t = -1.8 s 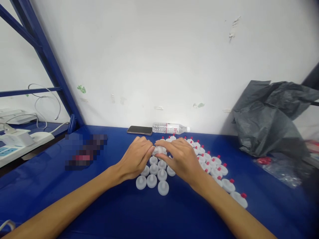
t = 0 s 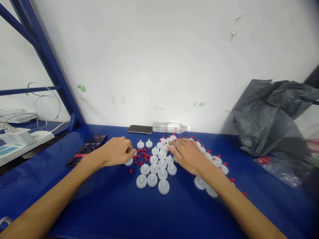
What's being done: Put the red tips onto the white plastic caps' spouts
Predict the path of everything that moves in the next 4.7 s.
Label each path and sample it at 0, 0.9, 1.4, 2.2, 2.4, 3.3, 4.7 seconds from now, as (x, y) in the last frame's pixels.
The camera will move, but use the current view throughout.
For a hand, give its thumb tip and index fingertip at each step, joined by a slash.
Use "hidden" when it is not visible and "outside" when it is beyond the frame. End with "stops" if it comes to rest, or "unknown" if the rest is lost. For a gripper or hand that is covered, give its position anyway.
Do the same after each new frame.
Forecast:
white plastic spout cap: (129, 161) hidden hidden (129, 169) stops
white plastic spout cap: (170, 141) (157, 158) (175, 140) (147, 146) (138, 150) (129, 160) hidden
white plastic spout cap: hidden hidden hidden hidden hidden (162, 144) (155, 154)
left hand: (133, 150)/(120, 154) (150, 153)/(148, 161) (142, 150)/(140, 153) (145, 142)/(140, 147) (141, 144)/(134, 150) (142, 147)/(127, 155) unknown
right hand: (169, 146)/(168, 145) (154, 159)/(149, 157) (173, 142)/(169, 140) (162, 150)/(156, 144) (166, 147)/(158, 144) (162, 149)/(157, 147) (153, 154)/(142, 155)

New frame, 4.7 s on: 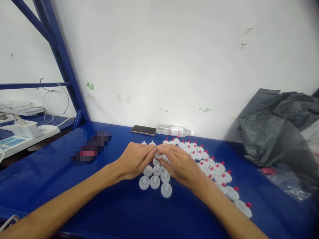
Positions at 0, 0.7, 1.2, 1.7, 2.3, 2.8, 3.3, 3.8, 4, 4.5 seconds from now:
white plastic spout cap: (159, 155) (177, 143) (144, 146) (140, 148) (135, 153) (135, 153) (135, 153) (135, 153) (135, 153) hidden
white plastic spout cap: hidden hidden (166, 141) (166, 141) (151, 142) (143, 141) (145, 144) stops
white plastic spout cap: hidden hidden hidden hidden hidden hidden (176, 141) (176, 141) (176, 141) (181, 137)
right hand: (157, 156)/(147, 156) (176, 142)/(170, 141) (168, 150)/(158, 146) (166, 151)/(158, 145) (163, 153)/(152, 145) (178, 142)/(172, 141) (176, 146)/(171, 145) (177, 145)/(174, 143) (178, 145)/(176, 145) (179, 138)/(175, 133)

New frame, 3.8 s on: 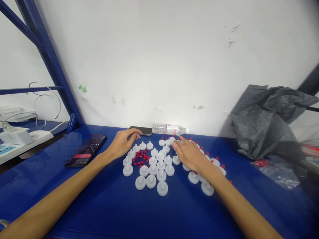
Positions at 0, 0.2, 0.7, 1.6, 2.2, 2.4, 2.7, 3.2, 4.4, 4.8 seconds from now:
white plastic spout cap: (172, 140) (172, 140) (176, 135) (153, 152) (159, 141) (158, 143) hidden hidden hidden hidden
white plastic spout cap: hidden hidden hidden hidden hidden hidden hidden (162, 143) (143, 146) (175, 125)
left hand: (136, 133)/(141, 135) (134, 134)/(140, 136) (137, 138)/(145, 139) (146, 146)/(141, 158) (145, 151)/(146, 155) (146, 149)/(147, 153) (145, 146)/(142, 155) (144, 144)/(142, 153) (143, 139)/(132, 152) (129, 130)/(117, 143)
right hand: (173, 144)/(171, 142) (173, 143)/(172, 144) (174, 136)/(170, 132) (155, 152)/(145, 154) (162, 144)/(152, 140) (162, 141)/(153, 140) (159, 141)/(154, 142) (161, 140)/(157, 142) (146, 149)/(135, 155) (175, 127)/(169, 126)

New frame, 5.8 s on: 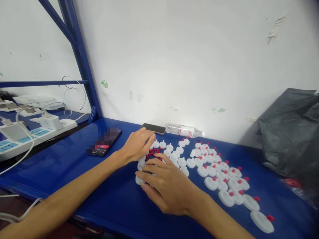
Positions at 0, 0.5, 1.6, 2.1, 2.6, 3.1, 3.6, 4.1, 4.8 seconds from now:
white plastic spout cap: hidden hidden (201, 142) (172, 153) (168, 146) (193, 164) (193, 177) stops
white plastic spout cap: hidden hidden hidden hidden hidden hidden (195, 152) (194, 140) (171, 149)
left hand: (152, 135)/(151, 144) (153, 136)/(152, 145) (154, 139)/(154, 147) (164, 153)/(162, 156) (160, 141)/(151, 154) (154, 144)/(151, 150) (156, 146)/(152, 152) (159, 145)/(160, 147) (163, 150)/(162, 153)
right hand: (139, 185)/(134, 178) (178, 144)/(172, 144) (193, 140)/(199, 138) (168, 152)/(164, 148) (172, 144)/(166, 142) (188, 166)/(191, 164) (197, 152)/(186, 149) (190, 139)/(195, 144) (163, 153)/(171, 145)

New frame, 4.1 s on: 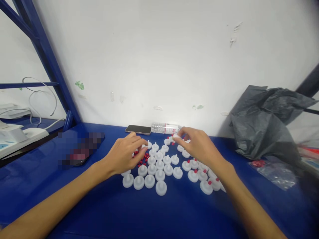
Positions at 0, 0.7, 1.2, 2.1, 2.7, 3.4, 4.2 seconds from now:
white plastic spout cap: (176, 138) (156, 149) (178, 137) hidden hidden hidden hidden
white plastic spout cap: hidden hidden hidden (168, 138) (152, 148) (179, 132) hidden
left hand: (144, 147)/(145, 149) (148, 151)/(147, 154) (142, 144)/(141, 152) (141, 149)/(142, 153) (147, 150)/(142, 158) (138, 142)/(131, 150) (141, 152)/(146, 152)
right hand: (173, 137)/(178, 141) (146, 155)/(154, 145) (177, 136)/(173, 136) (165, 138)/(162, 137) (150, 152)/(145, 151) (177, 131)/(175, 131) (168, 136)/(165, 138)

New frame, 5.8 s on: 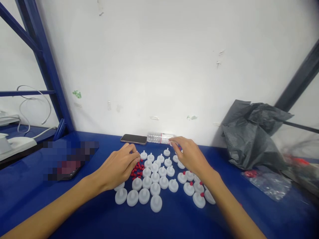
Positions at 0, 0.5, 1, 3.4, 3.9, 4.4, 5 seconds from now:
white plastic spout cap: (172, 143) (168, 152) (167, 153) (167, 148) (173, 157) (173, 160) (173, 160)
left hand: (136, 156)/(135, 164) (134, 162)/(141, 165) (135, 163)/(137, 170) unknown
right hand: (173, 143)/(166, 143) (175, 152)/(165, 150) (176, 154)/(165, 152) (163, 150)/(159, 147) (173, 153)/(173, 155) (175, 155)/(175, 157) (183, 151)/(180, 153)

